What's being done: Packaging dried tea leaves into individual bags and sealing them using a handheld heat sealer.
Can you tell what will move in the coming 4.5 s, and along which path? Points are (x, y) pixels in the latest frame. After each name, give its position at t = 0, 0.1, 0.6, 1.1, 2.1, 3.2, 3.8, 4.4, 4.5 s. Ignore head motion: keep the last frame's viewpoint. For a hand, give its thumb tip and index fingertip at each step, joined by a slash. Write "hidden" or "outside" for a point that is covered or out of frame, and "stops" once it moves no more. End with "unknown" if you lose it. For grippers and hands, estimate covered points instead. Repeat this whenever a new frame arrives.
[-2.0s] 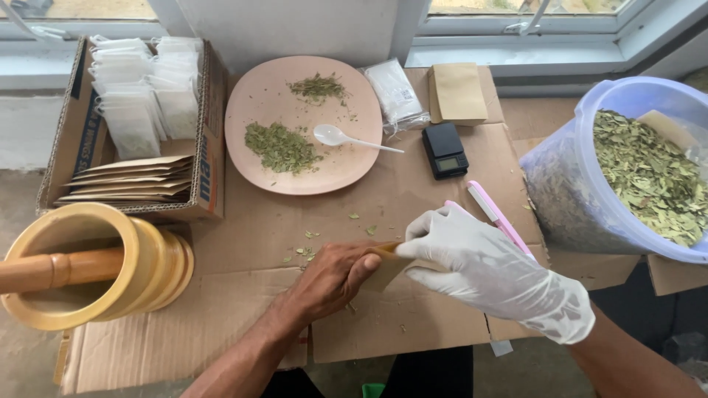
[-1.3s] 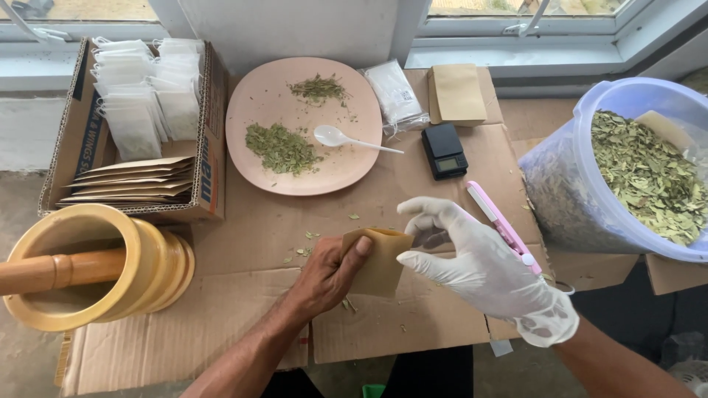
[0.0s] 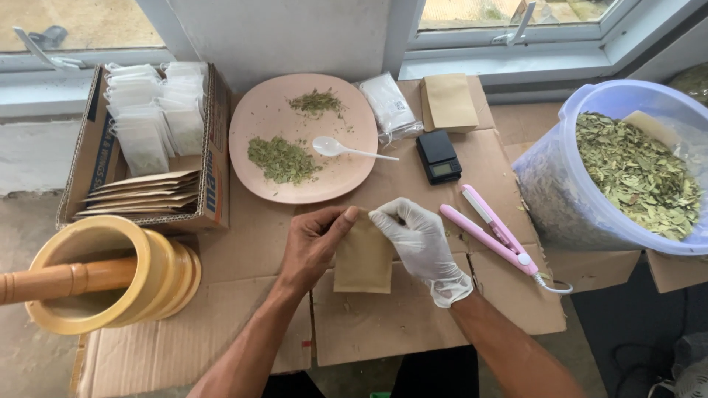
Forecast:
brown kraft paper pouch: (364, 254) (368, 254) (371, 252) (370, 248) (373, 243) (381, 252) (375, 248) stops
pink handheld heat sealer: (490, 231) (490, 231) (490, 231) (490, 231) (483, 215) (410, 239) (409, 233) (408, 227) (407, 227)
left hand: (358, 208)/(368, 215) (363, 210)/(367, 213) (359, 211)/(361, 211) (365, 216)/(368, 219) (374, 233)/(376, 218) (380, 249)/(383, 238) (371, 237)/(379, 241) (373, 230)/(380, 247) (371, 230)/(377, 249)
right hand: (371, 217)/(373, 221) (371, 217)/(373, 221) (375, 215)/(376, 216) (376, 213)/(378, 215) (494, 242)/(488, 213) (419, 258)/(424, 233) (415, 246)/(419, 228) (413, 242)/(417, 220) (412, 241)/(417, 221)

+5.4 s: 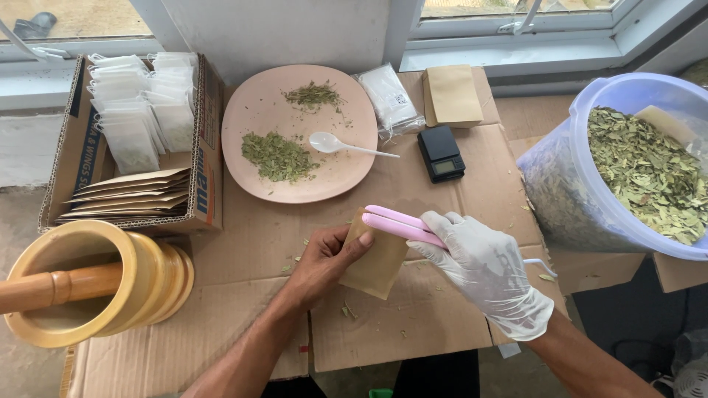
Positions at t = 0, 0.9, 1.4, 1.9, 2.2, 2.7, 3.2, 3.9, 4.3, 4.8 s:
brown kraft paper pouch: (375, 254) (373, 246) (372, 248) (372, 251) (375, 254) (364, 242) (373, 237) (383, 234) (377, 241) (105, 136)
pink handheld heat sealer: (409, 228) (407, 226) (405, 227) (404, 231) (408, 234) (470, 219) (456, 234) (465, 243) stops
left hand: (372, 235)/(380, 247) (375, 237)/(381, 242) (374, 237)/(379, 235) (383, 251)/(383, 239) (387, 253)/(387, 241) (372, 239)/(374, 226) (388, 236)/(377, 227) (378, 238)/(368, 206) (341, 239)/(350, 227) (52, 114)/(55, 129)
right hand: (416, 241)/(423, 224) (415, 240)/(420, 222) (414, 242)/(419, 222) (412, 247)/(417, 225) (414, 249)/(417, 220) (469, 244)/(476, 202) (452, 256)/(463, 213) (399, 250)/(398, 234) (372, 234)/(385, 233) (475, 210)/(466, 177)

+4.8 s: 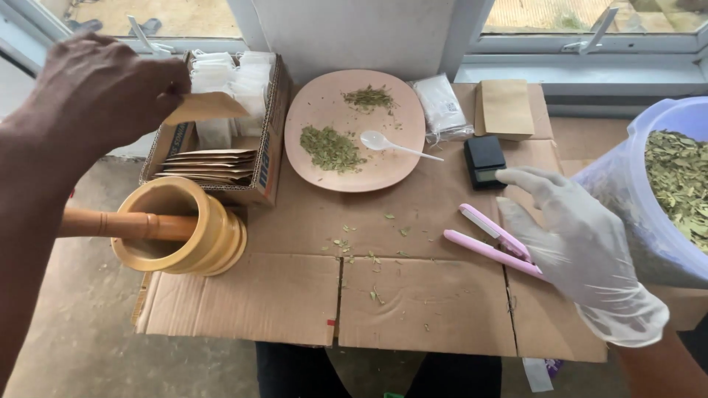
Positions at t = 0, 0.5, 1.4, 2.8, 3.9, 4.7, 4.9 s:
brown kraft paper pouch: (206, 107) (222, 144) (231, 151) (232, 148) (232, 148) hidden hidden
white tea bag with string: hidden hidden hidden hidden (228, 114) (380, 210) (398, 234)
left hand: (170, 88)/(169, 101) (188, 128)/(187, 143) (205, 147)/(237, 152) (247, 108)/(245, 96) (234, 80)/(233, 93) (381, 200)/(380, 196) (397, 223)/(396, 220)
right hand: (509, 208)/(503, 175) (535, 233)/(528, 209) (479, 286)/(464, 270) (456, 269)/(444, 259) (456, 266)/(443, 258) (430, 259)/(435, 222) (400, 259)/(398, 234)

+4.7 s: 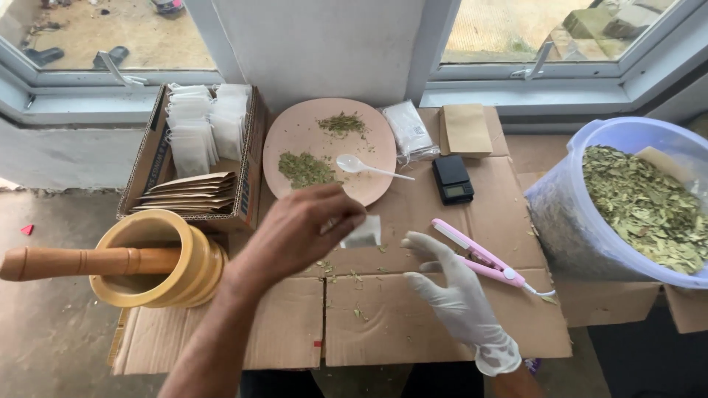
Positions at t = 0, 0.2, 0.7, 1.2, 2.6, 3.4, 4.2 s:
pink handheld heat sealer: (478, 254) (478, 254) (478, 254) (478, 254) (448, 262) (407, 275) (408, 275)
white tea bag with string: (358, 231) (376, 252) (368, 268) (356, 283) (371, 268) (381, 283) (383, 283)
left hand: (359, 222)/(357, 217) (374, 242)/(374, 239) (369, 273)/(376, 250) (352, 278)/(358, 282) (368, 270)/(373, 265) (380, 282)/(387, 269) (379, 284)/(384, 271)
right hand: (407, 273)/(410, 237) (380, 275)/(376, 251) (371, 273)/(362, 263) (380, 270)/(380, 249) (446, 293)/(454, 249) (418, 293)/(420, 269) (419, 288)/(420, 268)

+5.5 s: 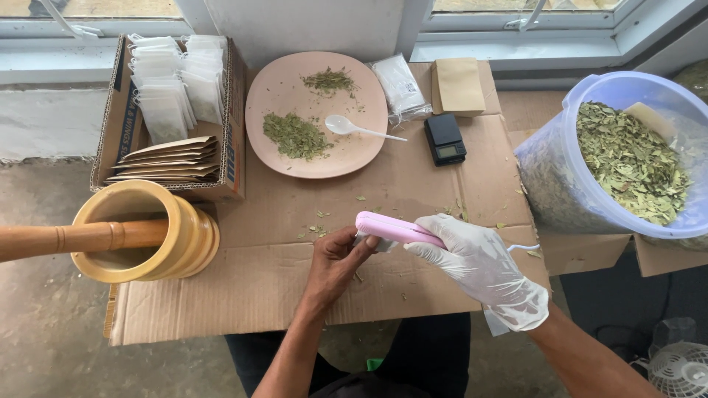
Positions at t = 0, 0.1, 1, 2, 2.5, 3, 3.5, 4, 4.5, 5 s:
pink handheld heat sealer: (403, 232) (403, 231) (403, 232) (401, 232) (407, 224) (453, 205) (452, 203) (461, 208) stops
white tea bag with string: (377, 241) (377, 241) (377, 242) (375, 241) (371, 236) (361, 228) (355, 225) (353, 230) (354, 229) (365, 233)
left hand: (376, 241)/(379, 233) (376, 241)/(378, 234) (374, 242)/(377, 235) (373, 247)/(374, 241) (374, 244)/(375, 238) (363, 231)/(363, 230) (357, 230)/(362, 229) (353, 234)/(358, 236) (356, 233)/(359, 238) (365, 238)/(367, 243)
right hand: (414, 245)/(417, 228) (414, 245)/(416, 228) (412, 245)/(415, 228) (411, 246)/(414, 229) (415, 247)/(418, 211) (451, 228)/(462, 195) (451, 218)/(463, 203) (486, 111)/(469, 81) (486, 111)/(479, 112) (467, 91)/(461, 80)

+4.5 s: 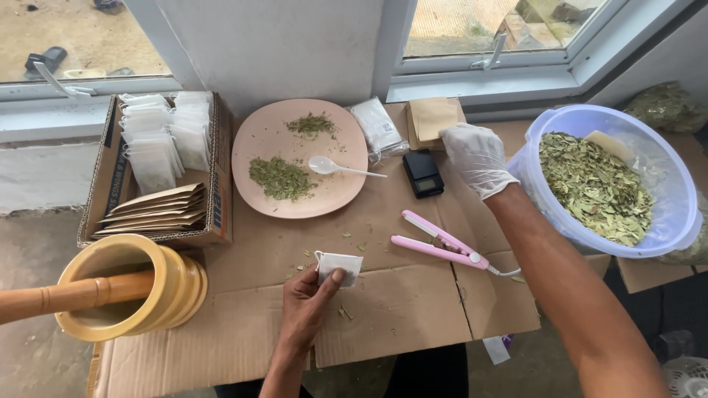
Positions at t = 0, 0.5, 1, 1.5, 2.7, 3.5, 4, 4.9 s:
white tea bag with string: (338, 270) (347, 276) (338, 278) (351, 287) (401, 213) (388, 242) (396, 250) (395, 255)
brown kraft paper pouch: (436, 117) (418, 129) (347, 271) (351, 282) (333, 277) (351, 276) (363, 281) (379, 300)
left hand: (340, 274)/(344, 278) (346, 281)/(350, 285) (340, 284)/(346, 274) (349, 292)/(346, 301) (327, 286)/(332, 260) (351, 262)/(351, 254) (371, 269)/(365, 267) (372, 280)/(368, 282)
right hand: (458, 146)/(452, 148) (433, 134)/(428, 125) (369, 251)/(366, 253) (366, 268)/(374, 273) (407, 216)/(406, 211) (391, 237)/(385, 236) (407, 241)/(401, 232) (421, 253)/(406, 237)

